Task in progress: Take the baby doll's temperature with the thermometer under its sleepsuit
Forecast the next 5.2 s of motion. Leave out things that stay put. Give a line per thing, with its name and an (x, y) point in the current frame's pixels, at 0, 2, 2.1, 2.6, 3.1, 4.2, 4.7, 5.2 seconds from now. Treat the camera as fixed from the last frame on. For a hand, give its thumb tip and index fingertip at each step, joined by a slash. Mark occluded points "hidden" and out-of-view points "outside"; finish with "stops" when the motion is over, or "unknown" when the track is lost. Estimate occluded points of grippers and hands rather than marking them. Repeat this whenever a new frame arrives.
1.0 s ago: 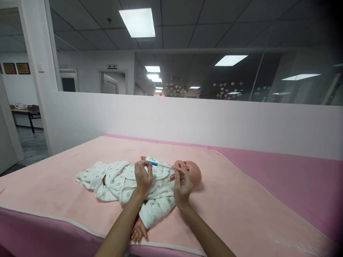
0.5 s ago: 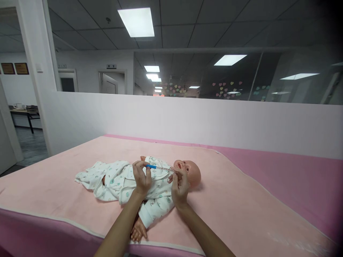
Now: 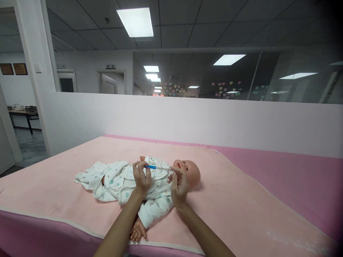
glass thermometer with blue end: (161, 168) (204, 212) stops
left hand: (146, 168)/(148, 166) (169, 179)/(172, 169) (168, 179)/(172, 172) (165, 173)/(169, 171) (164, 174)/(168, 170) (165, 173)/(166, 165) (165, 173)/(167, 171) (164, 172)/(167, 169)
right hand: (175, 173)/(173, 168) (215, 224)/(217, 232) (201, 209)/(203, 212) (167, 171)/(163, 170) (168, 175)/(164, 169) (170, 174)/(164, 171) stops

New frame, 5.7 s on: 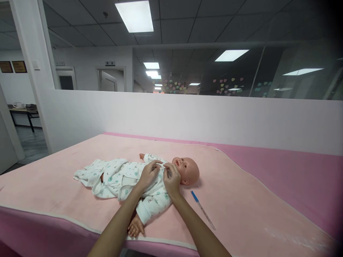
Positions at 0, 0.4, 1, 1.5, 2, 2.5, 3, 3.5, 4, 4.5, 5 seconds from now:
left hand: (158, 169)/(163, 163) (158, 169)/(165, 169) (161, 172)/(166, 173) (156, 167)/(160, 165) (152, 175)/(154, 171) (150, 173)/(154, 171) (149, 174)/(153, 172) (149, 172)/(152, 173) (150, 175)/(152, 173) (138, 178)/(142, 176) (136, 180)/(143, 175)
right hand: (167, 170)/(163, 167) (167, 173)/(162, 166) (169, 172)/(164, 166) (166, 171)/(163, 163) (155, 173)/(153, 171) (156, 170)/(155, 172) (156, 170)/(155, 172) (157, 170)/(156, 172) (157, 170)/(156, 173) (157, 170)/(153, 168) (147, 174)/(146, 174)

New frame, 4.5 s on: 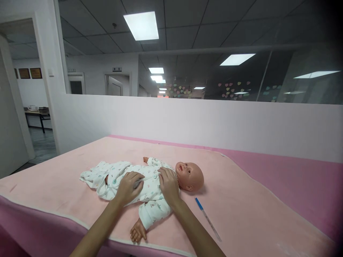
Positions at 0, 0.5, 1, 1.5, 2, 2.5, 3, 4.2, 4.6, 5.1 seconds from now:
right hand: (160, 174)/(156, 172) (150, 178)/(149, 178) (154, 177)/(151, 177) stops

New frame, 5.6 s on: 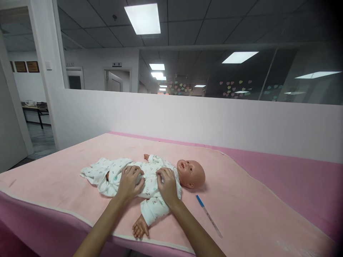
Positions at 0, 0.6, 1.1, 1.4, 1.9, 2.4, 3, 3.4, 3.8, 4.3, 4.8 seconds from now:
glass thermometer with blue end: (208, 216) (208, 216) (208, 216) (208, 216) (209, 217) (164, 164) (213, 156) (224, 166) (211, 194) (194, 209) (192, 208)
left hand: (142, 178)/(144, 176) (138, 169)/(136, 170) (159, 167)/(163, 166) (159, 168)/(161, 169) (160, 173)/(165, 171) (152, 166)/(152, 157) (143, 159)/(144, 153) (152, 163)/(156, 160) (166, 174)/(168, 175) (173, 173)/(172, 171) (166, 174)/(169, 171)
right hand: (161, 175)/(155, 174) (164, 175)/(158, 173) (166, 175)/(160, 174) (176, 171)/(171, 169) (216, 218)/(213, 225) (168, 161)/(162, 164) (205, 143)/(212, 160) (216, 151)/(220, 170) (211, 186)/(216, 201) (197, 214)/(195, 213) (171, 167)/(164, 165)

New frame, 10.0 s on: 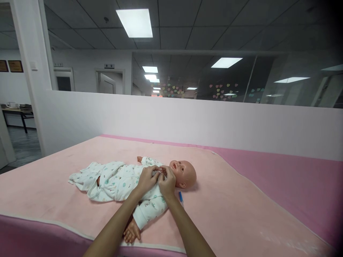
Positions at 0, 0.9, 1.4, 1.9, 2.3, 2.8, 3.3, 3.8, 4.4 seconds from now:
left hand: (159, 172)/(162, 172) (160, 172)/(163, 171) (152, 177)/(152, 173) (148, 175)/(150, 175) (148, 172)/(151, 172) (148, 173)/(150, 172) (138, 167)/(137, 176) (137, 174)/(139, 177) (137, 176)/(137, 178)
right hand: (163, 175)/(159, 169) (164, 175)/(159, 167) (163, 176)/(156, 169) (154, 175)/(148, 174) (152, 175)/(148, 170) (153, 174)/(149, 171) stops

